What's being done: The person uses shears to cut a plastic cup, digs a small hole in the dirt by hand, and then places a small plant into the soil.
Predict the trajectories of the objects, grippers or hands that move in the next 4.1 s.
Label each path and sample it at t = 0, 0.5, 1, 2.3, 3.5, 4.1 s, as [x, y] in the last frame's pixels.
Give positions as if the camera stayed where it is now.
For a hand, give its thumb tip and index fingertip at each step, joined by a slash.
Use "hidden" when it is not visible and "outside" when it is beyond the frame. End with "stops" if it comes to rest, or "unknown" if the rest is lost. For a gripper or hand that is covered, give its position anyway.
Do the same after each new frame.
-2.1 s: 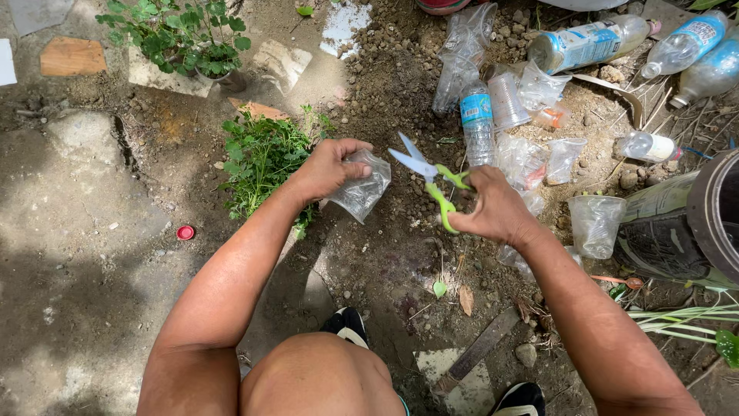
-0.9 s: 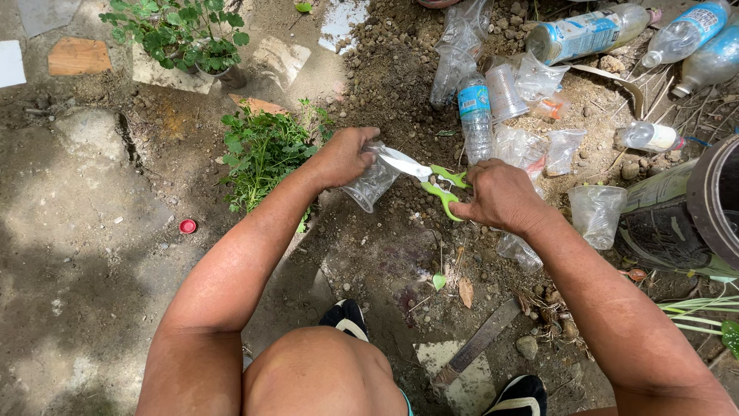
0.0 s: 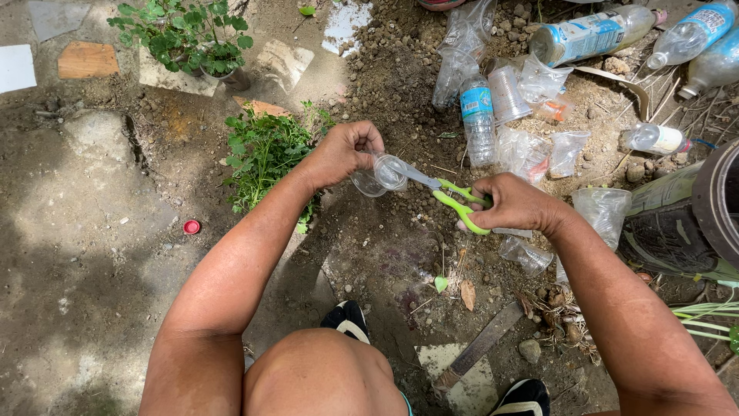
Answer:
green-handled scissors: [441, 187] [439, 187] [468, 195] [460, 235] stops
clear plastic cup: [381, 174] [380, 175] [370, 170] [414, 182] [411, 192] [418, 184]
left hand: [381, 162]/[379, 154] [382, 163]/[377, 155] [364, 156]/[365, 132] [395, 206]/[412, 187] [415, 235]/[443, 178] [417, 207]/[435, 170]
right hand: [463, 227]/[484, 217] [462, 225]/[484, 218] [467, 225]/[493, 234] [439, 151]/[423, 172] [439, 150]/[426, 163] [463, 138]/[437, 160]

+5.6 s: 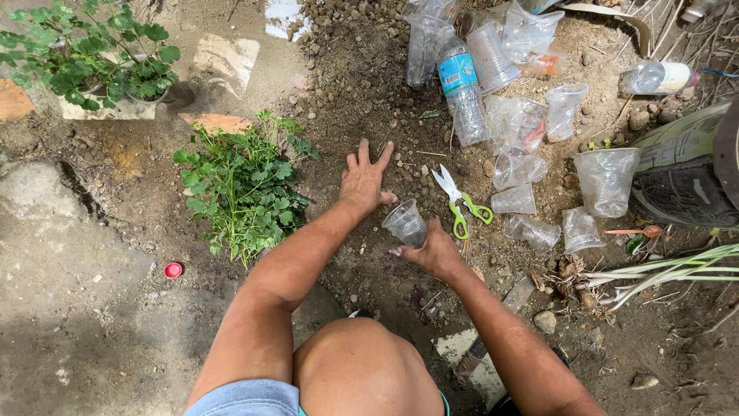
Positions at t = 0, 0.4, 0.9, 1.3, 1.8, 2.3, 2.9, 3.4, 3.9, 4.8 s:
clear plastic cup: [405, 224] [392, 206] [388, 201] [382, 198] [382, 196] [404, 201] [363, 189] [362, 180] [358, 188] [357, 179]
left hand: [391, 204]/[390, 145] [372, 179]/[377, 162] [341, 165]/[336, 138] [363, 158]/[369, 171] [380, 159]/[381, 170] [366, 176]/[361, 160] [358, 161]/[360, 174] [374, 203]/[377, 195] [340, 191]/[345, 174] [286, 222]/[202, 187]
right hand: [399, 251]/[421, 233] [384, 232]/[407, 215] [386, 227]/[404, 211] [378, 223]/[398, 203] [378, 220]/[399, 201] [394, 224]/[408, 186] [362, 211]/[385, 193] [361, 194]/[365, 179] [354, 209]/[361, 173] [372, 185]/[369, 175]

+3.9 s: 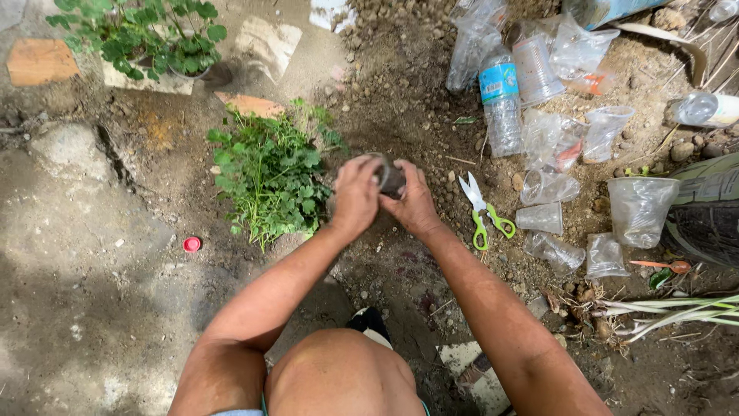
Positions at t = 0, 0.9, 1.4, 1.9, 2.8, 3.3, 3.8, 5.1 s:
clear plastic cup: [387, 178] [387, 170] [377, 170] [381, 176] [387, 166] [382, 164] [387, 164] [407, 167]
pile of leafy green cuttings: [270, 172] [271, 177] [227, 167] [216, 174] [235, 171] stops
left hand: [368, 179]/[376, 162] [310, 204]/[233, 159] [247, 191]/[172, 159] [280, 177]/[290, 169] [354, 142]/[350, 136] [342, 174]/[326, 141] [359, 164]/[357, 131] [381, 183]/[364, 136]
right hand: [380, 199]/[392, 163] [402, 177]/[399, 166] [390, 176]/[389, 172] [393, 181]/[391, 176] [399, 170]/[397, 167] [395, 170]/[397, 165] [398, 169]/[399, 167] [426, 180]/[422, 174]

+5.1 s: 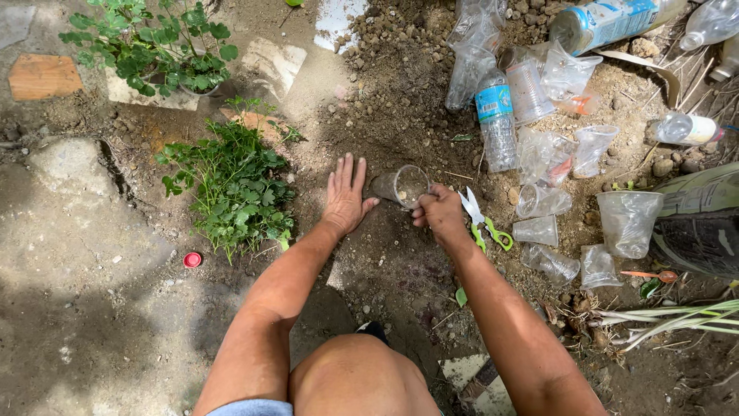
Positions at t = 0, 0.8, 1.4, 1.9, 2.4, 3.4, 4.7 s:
clear plastic cup: [403, 186] [392, 182] [373, 195] [398, 176] [399, 175] [353, 182] [350, 182]
left hand: [378, 202]/[361, 157] [384, 182]/[385, 164] [352, 187]/[353, 178] [323, 201]/[300, 182] [386, 206]/[359, 169] [373, 232]/[365, 196] [331, 177]/[331, 170]
right hand: [422, 198]/[417, 193] [403, 193]/[400, 188] [393, 199]/[389, 192] [421, 178]/[414, 176] [422, 180]/[418, 174] [395, 185]/[390, 177] [382, 200]/[357, 179]

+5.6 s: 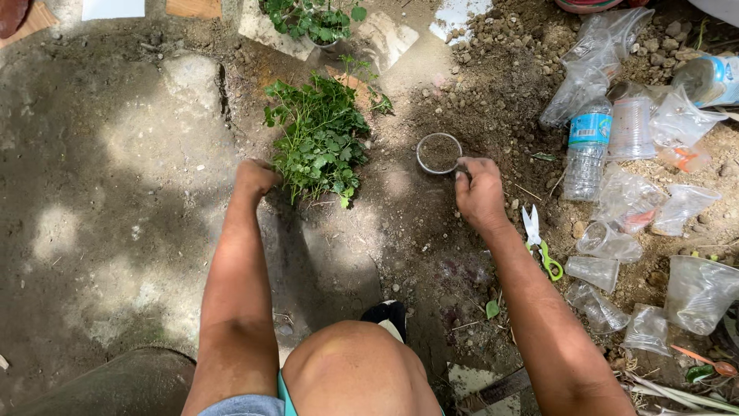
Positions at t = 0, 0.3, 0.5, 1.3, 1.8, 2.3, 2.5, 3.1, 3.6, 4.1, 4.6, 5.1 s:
small round-leaved plant: [312, 133] [311, 123] [313, 128] [277, 64] [273, 59] [305, 71] [431, 113] [492, 120] [474, 122] [463, 125] [464, 133] [447, 140]
left hand: [279, 179]/[273, 173] [280, 168]/[275, 165] [267, 153]/[265, 147] [257, 127]/[266, 131] [287, 120]/[289, 116] [349, 124]/[354, 112] [399, 147]/[410, 146] [427, 147]/[429, 134] [419, 150]/[432, 136] [417, 154]/[431, 137] [423, 155]/[432, 138] [425, 143]/[432, 137]
right hand: [462, 173]/[459, 163] [467, 181]/[464, 174] [472, 181]/[471, 174] [470, 184]/[467, 181] [469, 185]/[466, 183] [461, 175]/[458, 170] [459, 158]/[457, 151] [481, 127]/[485, 129] [465, 137]/[463, 134] [457, 148]/[465, 134] [452, 154]/[473, 125] [459, 155]/[462, 139]

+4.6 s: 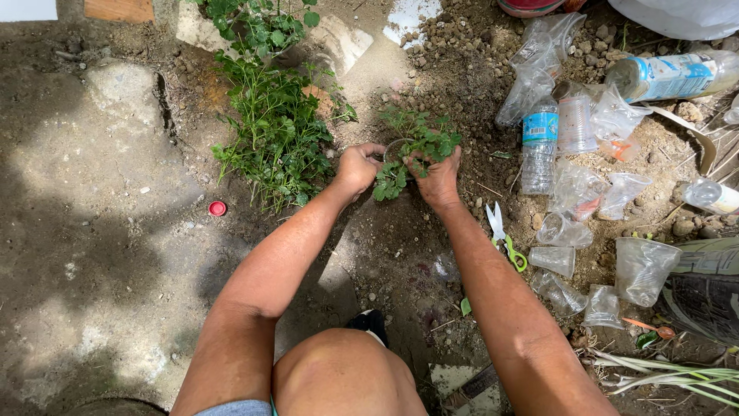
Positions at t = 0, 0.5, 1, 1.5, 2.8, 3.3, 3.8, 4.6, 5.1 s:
clear plastic cup: [401, 158] [396, 166] [401, 179] [403, 176] [356, 43] [362, 39] stops
small round-leaved plant: [416, 144] [402, 151] [408, 156] [411, 155] [366, 10] stops
leafy green sprig: hidden hidden hidden hidden hidden hidden [272, 99] [380, 96] [451, 139]
left hand: [378, 167]/[385, 150] [379, 156]/[385, 149] [387, 166]/[387, 164] [386, 159]/[389, 149] [345, 32]/[352, 29] [401, 122]/[396, 107] [261, 125]/[248, 138] [312, 151]/[297, 129] [452, 191]/[452, 184]
right hand: [407, 166]/[424, 136] [413, 165]/[415, 150] [413, 178]/[411, 182] [425, 176]/[423, 173] [469, 273]/[462, 274] [460, 273]/[454, 277] [530, 255]/[537, 262] [545, 189]/[552, 184] [629, 175]/[629, 183]

